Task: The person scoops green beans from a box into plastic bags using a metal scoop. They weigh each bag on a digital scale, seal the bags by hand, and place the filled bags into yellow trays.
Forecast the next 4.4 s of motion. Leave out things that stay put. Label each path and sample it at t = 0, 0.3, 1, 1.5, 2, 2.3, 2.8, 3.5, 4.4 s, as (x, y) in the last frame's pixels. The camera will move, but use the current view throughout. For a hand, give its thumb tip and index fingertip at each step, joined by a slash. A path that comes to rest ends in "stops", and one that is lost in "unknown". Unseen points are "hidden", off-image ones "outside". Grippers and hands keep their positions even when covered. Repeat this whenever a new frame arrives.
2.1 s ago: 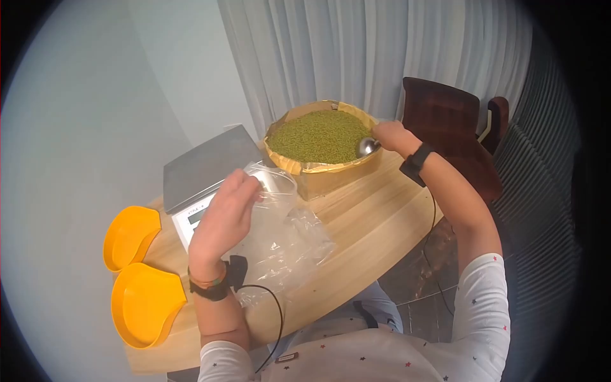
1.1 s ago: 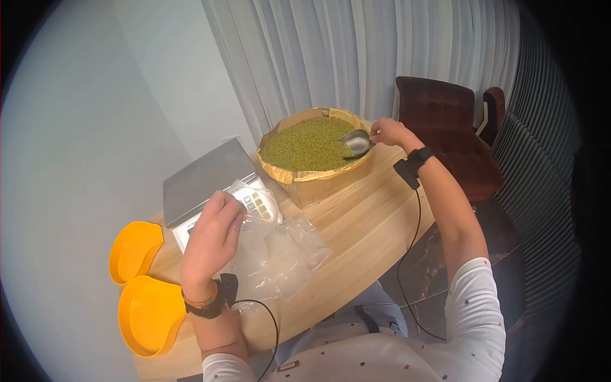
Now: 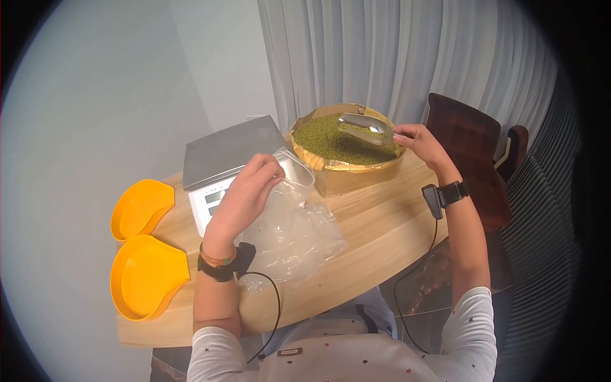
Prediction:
metal scoop: (368, 129) (338, 151) (325, 145) (388, 139) (388, 144) (384, 138) (369, 134) (307, 165) (361, 131)
clear plastic zip bag: (285, 194) (288, 197) (280, 207) (282, 205) (284, 204) (285, 204) (281, 203) (278, 214) (282, 212)
left hand: (278, 179)/(277, 178) (282, 182)/(281, 180) (273, 182)/(273, 180) (271, 182)/(275, 179) (273, 184)/(278, 180) (275, 181)/(276, 177) (274, 179)/(275, 176) (275, 183)/(275, 179) (266, 193)/(267, 190)
right hand: (393, 138)/(391, 138) (367, 148)/(361, 142) (358, 138)/(352, 127) (407, 138)/(405, 133) (402, 152)/(402, 147) (400, 149)/(400, 146) (393, 142)/(391, 138) (337, 155)/(329, 145) (389, 131)/(386, 123)

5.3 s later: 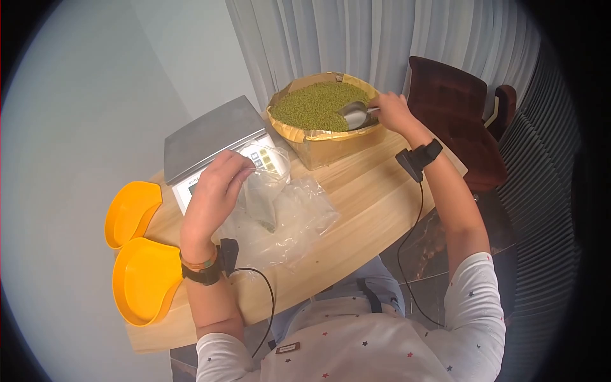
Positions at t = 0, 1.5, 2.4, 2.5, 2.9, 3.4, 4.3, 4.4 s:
metal scoop: (356, 115) (303, 131) (293, 131) (304, 116) (360, 97) (358, 112) (347, 103) (337, 107)
right hand: (376, 114)/(371, 110) (337, 123)/(328, 116) (329, 115)/(320, 105) (340, 106)/(332, 96) (386, 94)/(381, 87) (376, 113)/(372, 107) (373, 110)/(369, 105) (366, 110)/(362, 105)

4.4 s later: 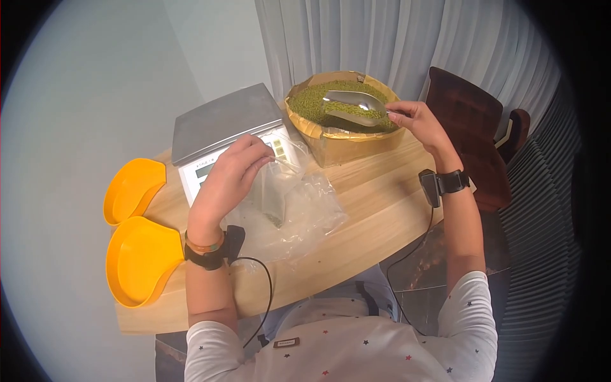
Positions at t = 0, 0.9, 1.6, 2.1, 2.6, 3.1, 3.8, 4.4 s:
metal scoop: (359, 108) (304, 134) (369, 117) (374, 110) (349, 108) (307, 145) (337, 109) (370, 116)
right hand: (389, 115)/(384, 109) (344, 119)/(333, 110) (390, 120)/(384, 112) (396, 119)/(393, 114) (381, 113)/(376, 105) (341, 136)/(331, 126) (372, 107)/(367, 97) (391, 117)/(386, 109)

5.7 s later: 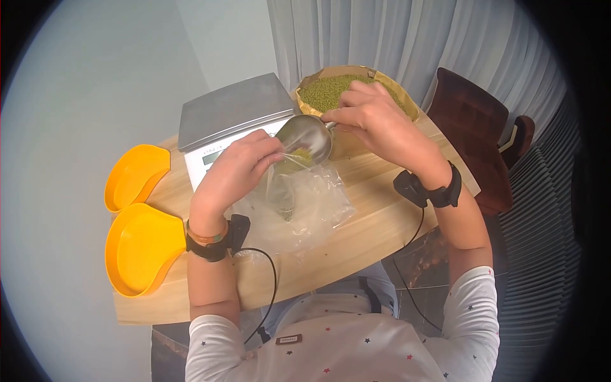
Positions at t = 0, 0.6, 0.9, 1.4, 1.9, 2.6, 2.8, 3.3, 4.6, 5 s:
metal scoop: (306, 139) (383, 107) stops
clear plastic zip bag: (284, 184) (273, 150) (257, 101) (224, 90) (219, 96) stops
clear plastic zip bag: hidden hidden hidden hidden hidden (285, 202) (277, 206) (283, 198) (339, 116) (344, 111)
left hand: (280, 158)/(278, 152) (253, 118)/(252, 116) (225, 60)/(220, 59) (200, 64)/(195, 64) (204, 66)/(189, 57) (260, 181)/(250, 176) (257, 195)/(238, 186) (256, 220)/(227, 214) (232, 95)/(202, 88) (224, 78)/(204, 94)
right hand: (342, 129)/(331, 117) (410, 106)/(402, 99) (410, 114)/(403, 100) (380, 180)/(371, 172) (330, 198)/(318, 189) (297, 168)/(300, 158) (288, 169)/(295, 163) (299, 157)/(304, 156) (364, 111)/(372, 108) (377, 104)/(384, 103)

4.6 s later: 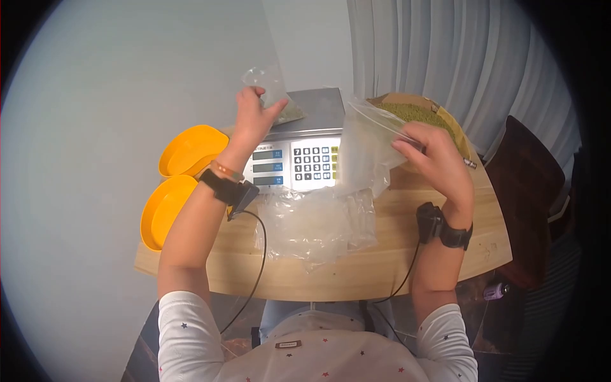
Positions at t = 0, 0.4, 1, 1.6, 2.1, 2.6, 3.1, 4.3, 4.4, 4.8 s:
clear plastic zip bag: (276, 98) (275, 99) (273, 98) (177, 123) (173, 145) (172, 150) stops
clear plastic zip bag: (372, 145) (379, 142) (371, 142) (357, 146) (344, 150) (343, 146) (350, 158) (313, 166) (313, 171) (324, 181)
left hand: (287, 103)/(261, 91) (286, 85)/(268, 95) (276, 83)/(273, 92) (173, 111)/(177, 116) (169, 136)/(173, 142) (163, 139)/(153, 137) (308, 114)/(316, 97) (296, 138)/(294, 141) (292, 141)/(292, 143) (310, 162)/(312, 160)
right hand: (397, 145)/(408, 144) (413, 141)/(421, 141) (404, 141)/(415, 141) (384, 150)/(393, 146) (368, 153)/(369, 145) (369, 148)/(375, 144) (376, 155)/(390, 154) (453, 162)/(453, 153) (456, 163)/(453, 155) (445, 153)/(441, 148)

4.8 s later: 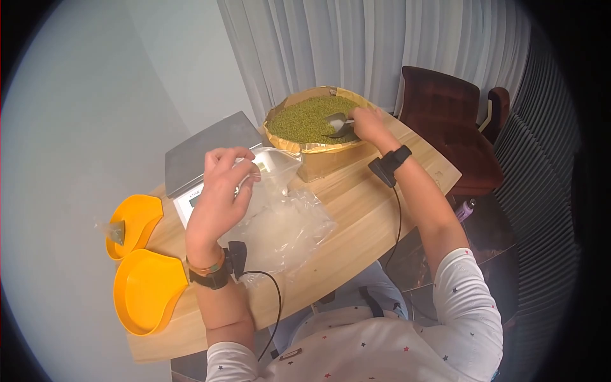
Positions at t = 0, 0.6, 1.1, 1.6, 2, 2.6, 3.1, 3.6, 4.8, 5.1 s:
metal scoop: (338, 123) (340, 117) (315, 131) (288, 153) (327, 105) (346, 126) (341, 117) (297, 145) (337, 127) (345, 117)
clear plastic zip bag: (267, 191) (257, 199) (265, 195) (269, 202) (267, 205) (269, 204) (267, 204) (262, 210) (269, 187) (264, 185)
left hand: (248, 180)/(250, 177) (222, 174)/(222, 174) (249, 175)/(252, 175) (251, 174)/(254, 173) (245, 179)/(251, 176) (245, 182)/(250, 178) (251, 181)/(250, 178) (250, 181)/(251, 178) (248, 176)/(244, 174) (244, 173)/(240, 172)
right hand: (357, 123)/(352, 121) (363, 123)/(362, 118) (344, 126)/(338, 119) (315, 133)/(305, 125) (355, 99)/(349, 94) (367, 127)/(361, 121) (365, 122)/(362, 117) (326, 132)/(318, 123) (358, 123)/(350, 116) (366, 123)/(361, 117)

